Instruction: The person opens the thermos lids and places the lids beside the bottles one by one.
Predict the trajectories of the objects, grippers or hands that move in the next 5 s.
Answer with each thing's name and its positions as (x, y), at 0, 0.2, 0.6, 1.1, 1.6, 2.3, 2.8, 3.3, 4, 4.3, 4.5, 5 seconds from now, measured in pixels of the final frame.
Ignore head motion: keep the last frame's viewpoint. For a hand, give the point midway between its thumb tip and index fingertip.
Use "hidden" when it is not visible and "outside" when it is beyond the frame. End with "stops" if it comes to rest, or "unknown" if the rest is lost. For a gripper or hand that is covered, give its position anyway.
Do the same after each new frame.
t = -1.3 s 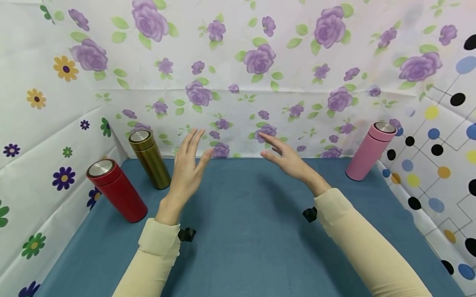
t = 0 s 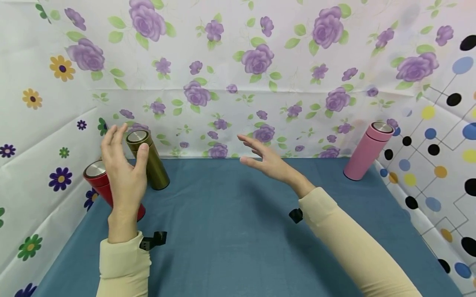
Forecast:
red thermos with steel-topped lid: (115, 191) (115, 191) (115, 191) (115, 191) (119, 192) (118, 192) (117, 192) (117, 192) (124, 189) (135, 184) (144, 180) (162, 174)
left hand: (136, 135) (128, 136) (113, 141) (102, 155) (102, 164) (105, 170) (104, 172) (109, 176) (117, 171) (129, 166) (139, 163) (158, 157)

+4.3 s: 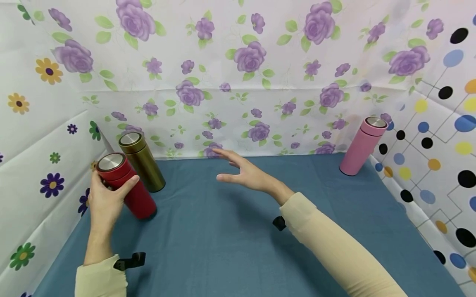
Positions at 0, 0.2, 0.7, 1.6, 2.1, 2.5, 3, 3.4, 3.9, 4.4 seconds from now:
red thermos with steel-topped lid: (128, 186) (137, 183) (155, 176) (186, 169) (208, 167) (221, 165) (238, 169) (247, 172) (252, 174) (254, 173)
left hand: (121, 169) (132, 165) (151, 159) (185, 152) (207, 149) (222, 148) (238, 151) (247, 155) (252, 157) (255, 156)
right hand: (213, 161) (218, 160) (226, 159) (240, 157) (247, 156) (253, 154) (263, 148) (264, 143) (259, 143) (252, 148)

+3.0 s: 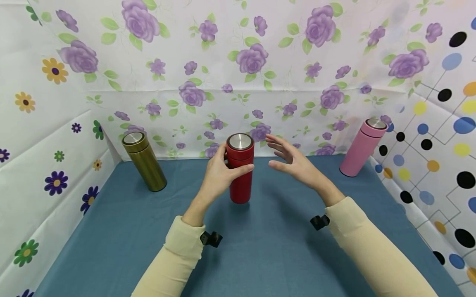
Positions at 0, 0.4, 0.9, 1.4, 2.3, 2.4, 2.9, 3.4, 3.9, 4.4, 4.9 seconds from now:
red thermos with steel-topped lid: (240, 168) (248, 172) (253, 174) (255, 173) (256, 174) (255, 173) (254, 175) (250, 174) stops
left hand: (240, 151) (249, 155) (254, 157) (257, 156) (255, 163) (256, 167) (256, 174) (252, 173) stops
right hand: (265, 148) (266, 143) (261, 142) (254, 148) (250, 152) (250, 151) (250, 151) (247, 152) stops

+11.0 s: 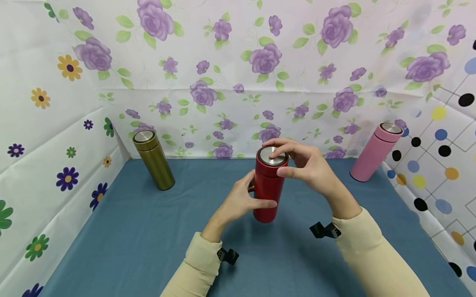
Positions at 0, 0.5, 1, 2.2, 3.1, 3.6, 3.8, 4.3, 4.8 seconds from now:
right hand: (270, 164) (265, 159) (262, 160) (268, 161) (268, 165) (266, 161) (261, 159) (265, 162) (267, 160)

